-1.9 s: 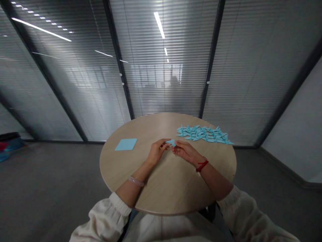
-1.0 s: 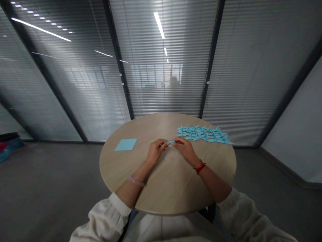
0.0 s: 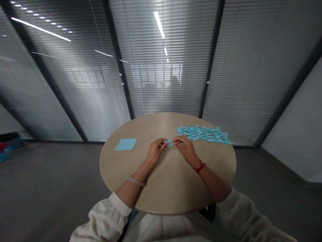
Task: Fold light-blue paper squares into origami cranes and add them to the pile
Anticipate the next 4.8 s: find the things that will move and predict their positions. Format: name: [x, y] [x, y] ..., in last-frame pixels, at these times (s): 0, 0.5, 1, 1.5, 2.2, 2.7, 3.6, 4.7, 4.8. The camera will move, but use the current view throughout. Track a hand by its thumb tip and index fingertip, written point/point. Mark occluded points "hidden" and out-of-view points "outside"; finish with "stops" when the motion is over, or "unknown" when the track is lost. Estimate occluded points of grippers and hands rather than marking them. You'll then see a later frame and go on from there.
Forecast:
light-blue folded origami paper: [170, 143] [171, 144] [170, 141] [172, 143] [173, 144] [173, 144] [173, 145] [172, 150] [172, 150]
right hand: [174, 143]/[173, 142] [174, 144]/[173, 145] [174, 143]/[173, 143] [175, 141]/[173, 142] [173, 142]/[173, 145] [173, 145]/[172, 146] [172, 146]/[171, 147] [172, 146]/[170, 152] [172, 146]/[170, 151]

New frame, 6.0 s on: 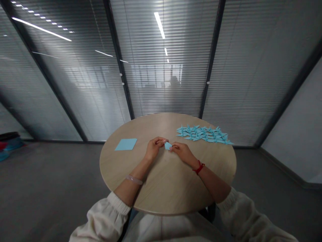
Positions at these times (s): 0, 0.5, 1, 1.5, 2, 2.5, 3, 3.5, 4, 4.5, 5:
left hand: [167, 141]/[167, 141] [166, 140]/[166, 139] [166, 141]/[168, 139] [170, 145]/[172, 142] [168, 143]/[170, 144] [169, 145]/[169, 147] [171, 147]/[169, 150] [170, 146]/[169, 147] [170, 146]/[169, 147] [171, 148]/[168, 152] [171, 149]/[169, 152]

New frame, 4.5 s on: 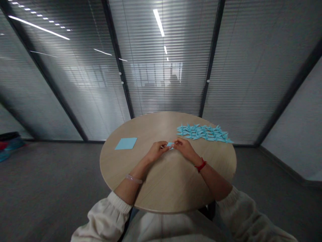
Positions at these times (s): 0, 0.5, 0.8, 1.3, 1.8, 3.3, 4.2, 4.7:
left hand: [171, 147]/[168, 151] [171, 148]/[169, 151] [171, 148]/[169, 151] [170, 146]/[166, 151] [170, 144]/[168, 148] [169, 140]/[167, 143] [167, 140]/[167, 143] [171, 144]/[169, 147]
right hand: [172, 145]/[172, 144] [173, 144]/[174, 144] [172, 146]/[174, 147] [172, 145]/[173, 146] [171, 148]/[170, 148] [168, 152]/[169, 157] [169, 147]/[170, 153] [172, 143]/[174, 150]

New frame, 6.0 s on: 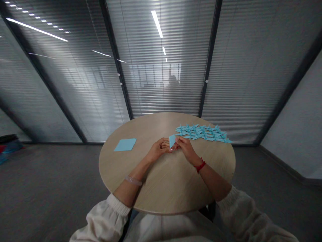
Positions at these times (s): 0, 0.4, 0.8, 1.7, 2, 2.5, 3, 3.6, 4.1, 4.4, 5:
left hand: [173, 151]/[172, 142] [173, 150]/[173, 142] [171, 147]/[172, 142] [169, 144]/[170, 141] [168, 141]/[168, 142] [169, 143]/[166, 139] [170, 144]/[165, 139] [168, 143]/[165, 140] [170, 145]/[173, 142] [169, 143]/[170, 141] [167, 141]/[167, 141]
right hand: [175, 138]/[176, 145] [176, 139]/[176, 145] [175, 139]/[176, 145] [174, 141]/[175, 148] [173, 141]/[174, 148] [171, 143]/[173, 148] [171, 144]/[173, 148] [172, 143]/[173, 148] [172, 145]/[173, 147] [170, 150]/[168, 145] [168, 151]/[166, 147]

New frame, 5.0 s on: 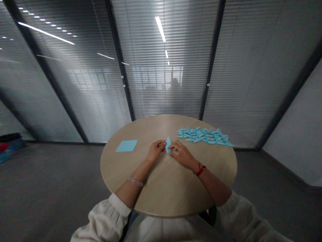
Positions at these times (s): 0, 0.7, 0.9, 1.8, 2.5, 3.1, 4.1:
light-blue folded origami paper: [168, 145] [171, 151] [171, 151] [169, 147] [168, 152] [169, 154] [168, 147]
left hand: [168, 143]/[169, 143] [172, 150]/[172, 152] [172, 150]/[171, 153] [170, 147]/[169, 146] [172, 148]/[170, 147] [169, 145]/[169, 146] [168, 144]/[165, 141]
right hand: [169, 154]/[168, 149] [176, 144]/[174, 148] [176, 144]/[175, 149] [171, 148]/[172, 151] [170, 151]/[170, 152] [168, 152]/[169, 158] [173, 146]/[173, 149]

